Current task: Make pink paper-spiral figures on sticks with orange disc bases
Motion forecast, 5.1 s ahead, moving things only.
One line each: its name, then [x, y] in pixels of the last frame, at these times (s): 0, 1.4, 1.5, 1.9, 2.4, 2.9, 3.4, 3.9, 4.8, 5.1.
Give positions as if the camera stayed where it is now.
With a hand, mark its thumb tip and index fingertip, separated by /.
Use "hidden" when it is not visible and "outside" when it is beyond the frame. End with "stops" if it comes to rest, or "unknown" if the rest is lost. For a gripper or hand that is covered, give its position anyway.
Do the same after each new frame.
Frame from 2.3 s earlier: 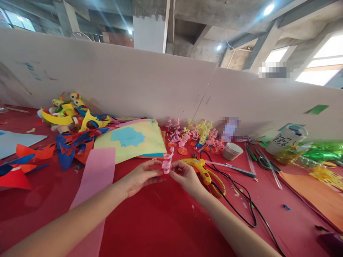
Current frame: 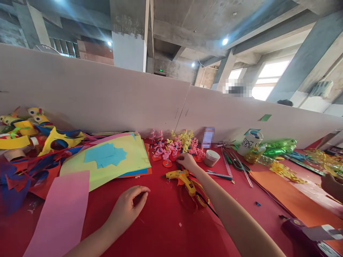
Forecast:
yellow hot glue gun: [184, 178] [209, 160] [215, 160] [215, 171] stops
orange paper disc: hidden hidden hidden hidden hidden [196, 174] [196, 174] [196, 175] [197, 164] [165, 194]
left hand: [148, 194]/[151, 193] [146, 193]/[149, 192] [146, 193]/[149, 192] [147, 193]/[149, 191] [148, 193]/[145, 195] [153, 195]/[158, 191] [152, 194]/[153, 197] [162, 221]/[165, 189] [144, 187]/[148, 182] [105, 201]/[107, 203]
right hand: [178, 161]/[175, 161] [212, 171]/[212, 169] [218, 172]/[217, 171] [215, 175]/[218, 177] [223, 173]/[222, 178] [201, 180]/[196, 180] [199, 180]/[195, 178] [201, 179]/[200, 176] [199, 162]/[199, 163] [169, 191]/[168, 190]

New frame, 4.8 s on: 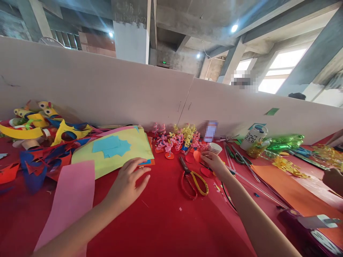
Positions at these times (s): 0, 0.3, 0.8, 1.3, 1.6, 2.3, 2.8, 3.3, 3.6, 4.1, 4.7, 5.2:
orange paper disc: [198, 156] [166, 182] [159, 183] stops
long pink paper sheet: [72, 203] [72, 203] [60, 240] [75, 237] [67, 244] [81, 226] [89, 217] [91, 215] [91, 215] [90, 214] [90, 215] [93, 218]
left hand: [146, 175]/[151, 170] [112, 186]/[113, 188] [87, 225]/[109, 195] [122, 205]/[119, 189] [128, 245]/[131, 224] [128, 222]/[134, 218] [127, 223]/[133, 218] [125, 216]/[129, 211] [127, 216]/[134, 215] [125, 220]/[136, 223] [125, 220]/[138, 222] [129, 228]/[143, 227]
right hand: [199, 154]/[200, 155] [170, 179]/[169, 179] [165, 186]/[159, 186] outside/[132, 230] [145, 229]/[137, 222] [147, 217]/[145, 218] [154, 210]/[154, 215] [154, 209]/[156, 214] [154, 209]/[157, 214] [162, 202]/[157, 201] [150, 224]/[147, 218] [150, 213]/[146, 213]

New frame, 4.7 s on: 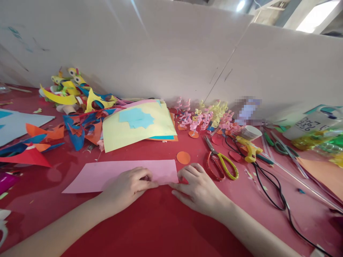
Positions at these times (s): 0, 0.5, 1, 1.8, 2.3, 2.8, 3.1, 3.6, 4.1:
long pink paper sheet: [124, 176] [125, 181] [129, 182] [131, 181] [132, 182] [153, 186] stops
left hand: [150, 184]/[162, 187] [154, 190]/[167, 192] [158, 191]/[159, 194] [143, 190]/[146, 193] [142, 191]/[146, 193] [167, 200]/[163, 205] [149, 202]/[149, 204] [145, 200]/[146, 203] [136, 200]/[142, 203]
right hand: [174, 191]/[170, 186] [174, 182]/[170, 182] [168, 192]/[166, 192] [168, 195]/[163, 193] [164, 205]/[156, 196] [169, 200]/[169, 197] [172, 196]/[172, 197] [172, 196]/[160, 198] [172, 200]/[152, 204]

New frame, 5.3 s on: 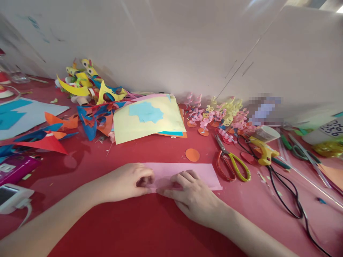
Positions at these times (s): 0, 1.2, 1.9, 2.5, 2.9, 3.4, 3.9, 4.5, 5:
pink paper-spiral figure: [227, 136] [227, 136] [227, 136] [227, 136] [227, 136] [227, 136] [227, 136] [226, 130] [217, 116]
long pink paper sheet: [169, 176] [169, 177] [159, 172] [184, 161] [190, 165] [182, 155] [175, 144] [167, 140] [171, 142]
right hand: [175, 196]/[157, 190] [165, 201]/[151, 192] [180, 181]/[174, 176] [213, 129]/[198, 137] [213, 132]/[208, 139] [200, 141]/[195, 154] [191, 148]/[192, 156] [212, 134]/[208, 133] [209, 128]/[211, 126]

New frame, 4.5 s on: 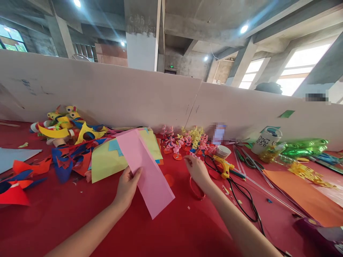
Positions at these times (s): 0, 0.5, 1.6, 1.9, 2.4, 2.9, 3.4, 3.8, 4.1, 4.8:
pink paper-spiral figure: [193, 155] [187, 145] stops
long pink paper sheet: [146, 171] [148, 173] [149, 175] [147, 176] [150, 176] [138, 161] [115, 150] [120, 152] stops
scissors with red and yellow handles: [196, 179] [196, 179] [197, 177] [197, 176] [202, 176] [200, 159] [166, 186] stops
left hand: [142, 168]/[142, 166] [146, 169]/[146, 169] [146, 169]/[145, 167] [144, 168]/[144, 167] [148, 170]/[145, 162] [139, 161]/[138, 157] [117, 153]/[116, 153] [122, 154]/[121, 153] stops
right hand: [184, 160]/[181, 160] [182, 155]/[185, 153] [191, 166]/[195, 167] [192, 174]/[200, 174] [200, 178]/[204, 178] [198, 164]/[196, 171] [165, 183]/[171, 202] [160, 190]/[170, 200] stops

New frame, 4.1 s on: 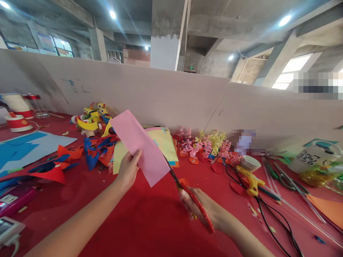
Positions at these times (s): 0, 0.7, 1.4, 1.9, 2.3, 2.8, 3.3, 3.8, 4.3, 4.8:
long pink paper sheet: [141, 147] [141, 147] [141, 147] [141, 147] [142, 147] [145, 149] [153, 157] [156, 159] stops
scissors with red and yellow handles: [184, 191] [184, 190] [184, 190] [184, 189] [184, 188] [185, 189] [189, 188] stops
left hand: [144, 149]/[143, 150] [144, 150]/[144, 150] [144, 149]/[143, 149] [144, 149]/[143, 148] [144, 149]/[143, 148] [146, 150]/[147, 148] [150, 154]/[150, 151] [154, 156]/[152, 155] [153, 155]/[152, 152] [152, 155]/[151, 151]
right hand: [179, 192]/[188, 206] [179, 192]/[189, 206] [181, 193]/[190, 207] [180, 193]/[191, 204] [179, 191]/[193, 201] [180, 193]/[189, 209] [184, 189]/[188, 209] [184, 188]/[189, 205] [183, 189]/[194, 200] [183, 191]/[194, 200]

